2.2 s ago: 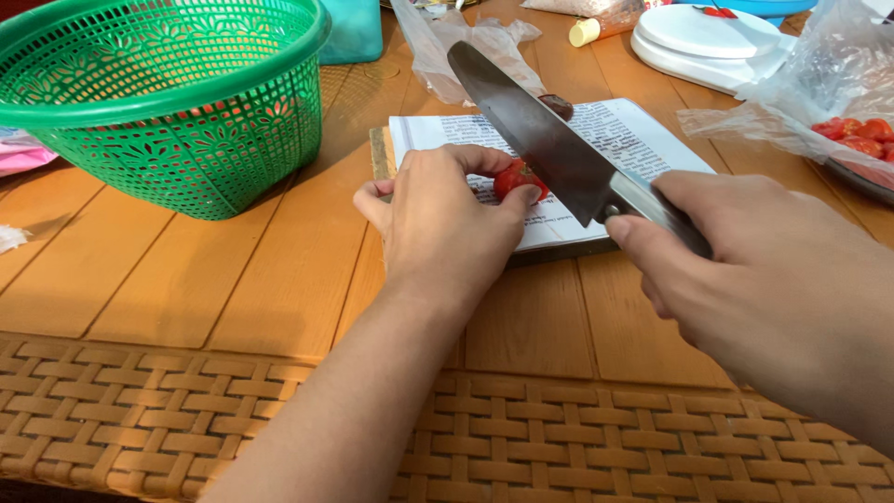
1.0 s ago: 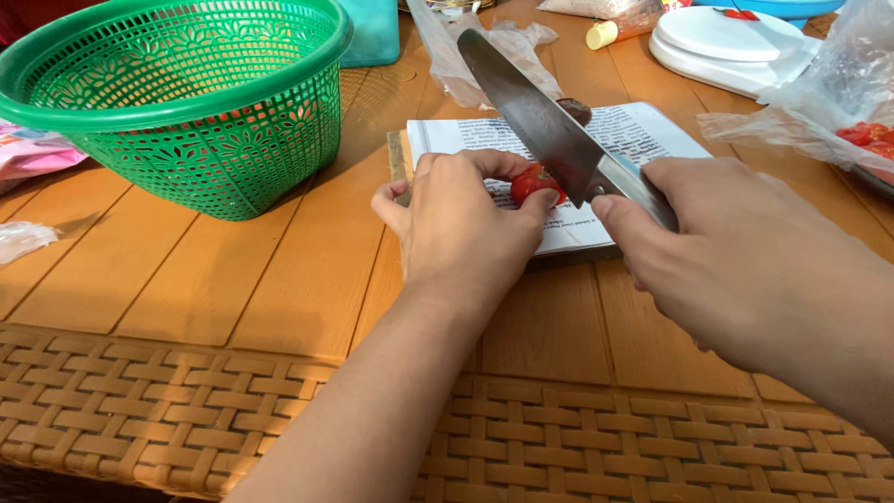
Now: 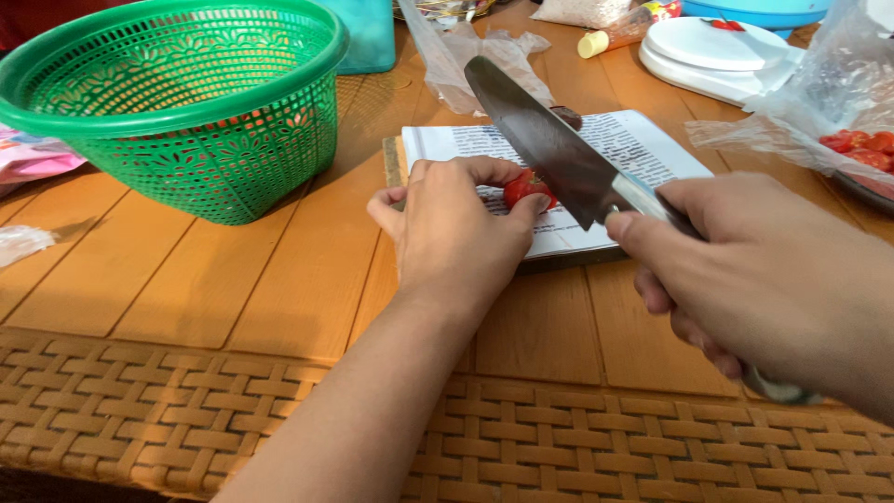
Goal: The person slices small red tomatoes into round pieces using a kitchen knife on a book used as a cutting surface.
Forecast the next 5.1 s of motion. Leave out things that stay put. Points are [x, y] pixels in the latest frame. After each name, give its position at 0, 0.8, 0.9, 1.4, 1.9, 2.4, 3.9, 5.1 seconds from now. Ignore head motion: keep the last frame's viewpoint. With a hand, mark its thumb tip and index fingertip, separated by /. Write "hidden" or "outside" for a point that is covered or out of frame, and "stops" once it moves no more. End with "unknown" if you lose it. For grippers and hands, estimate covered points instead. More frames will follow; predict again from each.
large kitchen knife: [587, 179] [605, 204] [612, 209] [598, 199] [613, 205] [594, 193] [651, 226] [637, 229]
left hand: [539, 203]/[520, 189] [524, 208]/[505, 155] [524, 207]/[507, 154] [522, 198]/[503, 161] [530, 201]/[511, 169] [530, 203]/[516, 185] [538, 201]/[527, 186] [530, 201]/[516, 186]
right hand: [619, 227]/[664, 283] [636, 250]/[684, 301] [643, 254]/[688, 301] [630, 254]/[675, 306] [644, 253]/[696, 309] [636, 246]/[684, 297] [685, 266]/[722, 309] [671, 275]/[718, 321]

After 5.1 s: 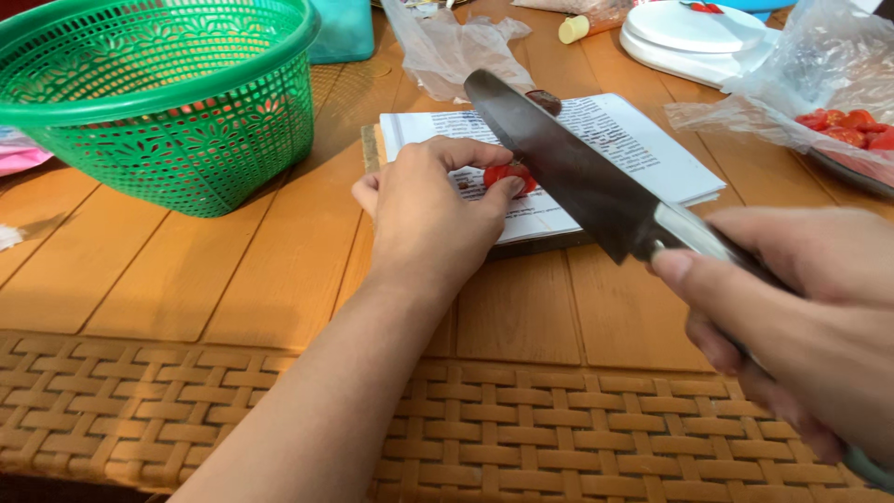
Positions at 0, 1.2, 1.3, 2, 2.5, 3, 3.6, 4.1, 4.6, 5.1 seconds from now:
large kitchen knife: [629, 210] [639, 199] [607, 177] [597, 171] [607, 174] [648, 198] [650, 200] [636, 195] stops
small red tomato: [508, 179] [512, 168] stops
left hand: [520, 182]/[506, 168] [524, 170]/[506, 165] [525, 172]/[505, 164] [525, 173]/[504, 164] [528, 174]/[507, 164] [530, 173]/[510, 166] [520, 157]/[510, 168] [492, 147]/[489, 164] [480, 147]/[471, 144] [484, 162]/[473, 151]
right hand: [662, 256]/[708, 300] [666, 244]/[702, 291] [645, 222]/[685, 267] [633, 215]/[673, 259] [647, 218]/[683, 253] [691, 238]/[702, 260] [696, 242]/[705, 264] [673, 239]/[690, 264] stops

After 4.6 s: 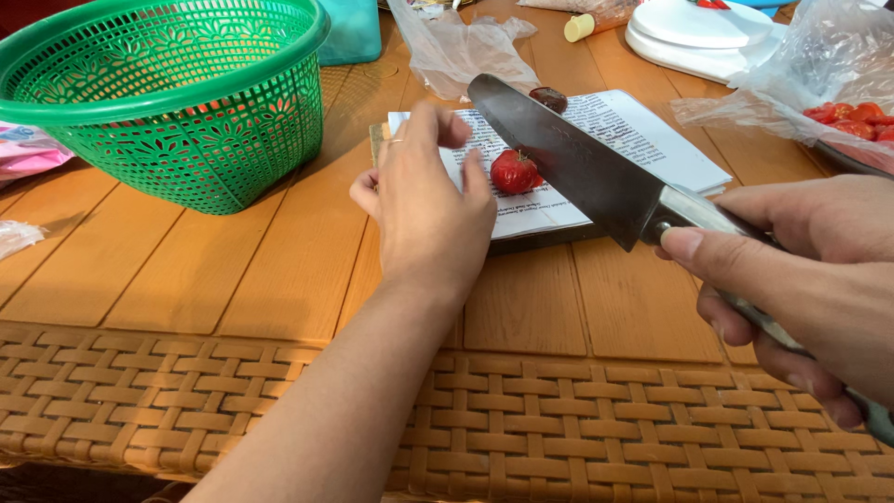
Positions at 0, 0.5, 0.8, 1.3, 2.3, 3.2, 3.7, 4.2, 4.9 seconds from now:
large kitchen knife: [633, 196] [633, 196] [630, 194] [643, 203] [653, 223] [623, 198] [619, 190] [617, 188] [638, 199]
left hand: [477, 149]/[468, 146] [481, 164]/[470, 153] [523, 169]/[498, 159] [520, 173]/[503, 172] [516, 176]/[498, 172] [522, 175]/[505, 172] stops
right hand: [671, 236]/[687, 262] [673, 236]/[689, 263] [675, 235]/[690, 260] [684, 242]/[699, 264] [693, 258]/[703, 279] [657, 242]/[677, 266] [657, 232]/[682, 259] [654, 231]/[689, 259] [663, 234]/[682, 253]

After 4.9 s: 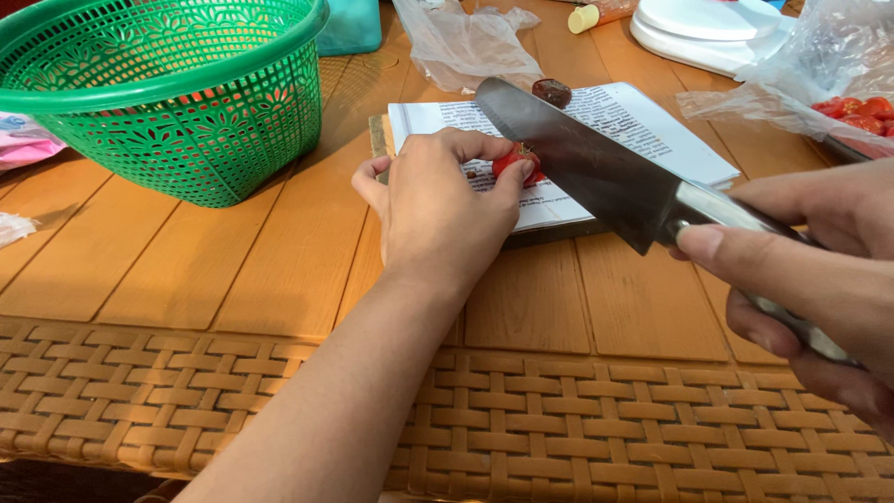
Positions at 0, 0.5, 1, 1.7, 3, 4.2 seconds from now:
large kitchen knife: [648, 193] [646, 190] [648, 188] [653, 193] [639, 181] [626, 190]
right hand: [673, 228]/[692, 248] [678, 227]/[694, 245] [685, 227]/[704, 248] [692, 231]/[710, 253] [686, 219]/[699, 243] [666, 233]/[681, 253]

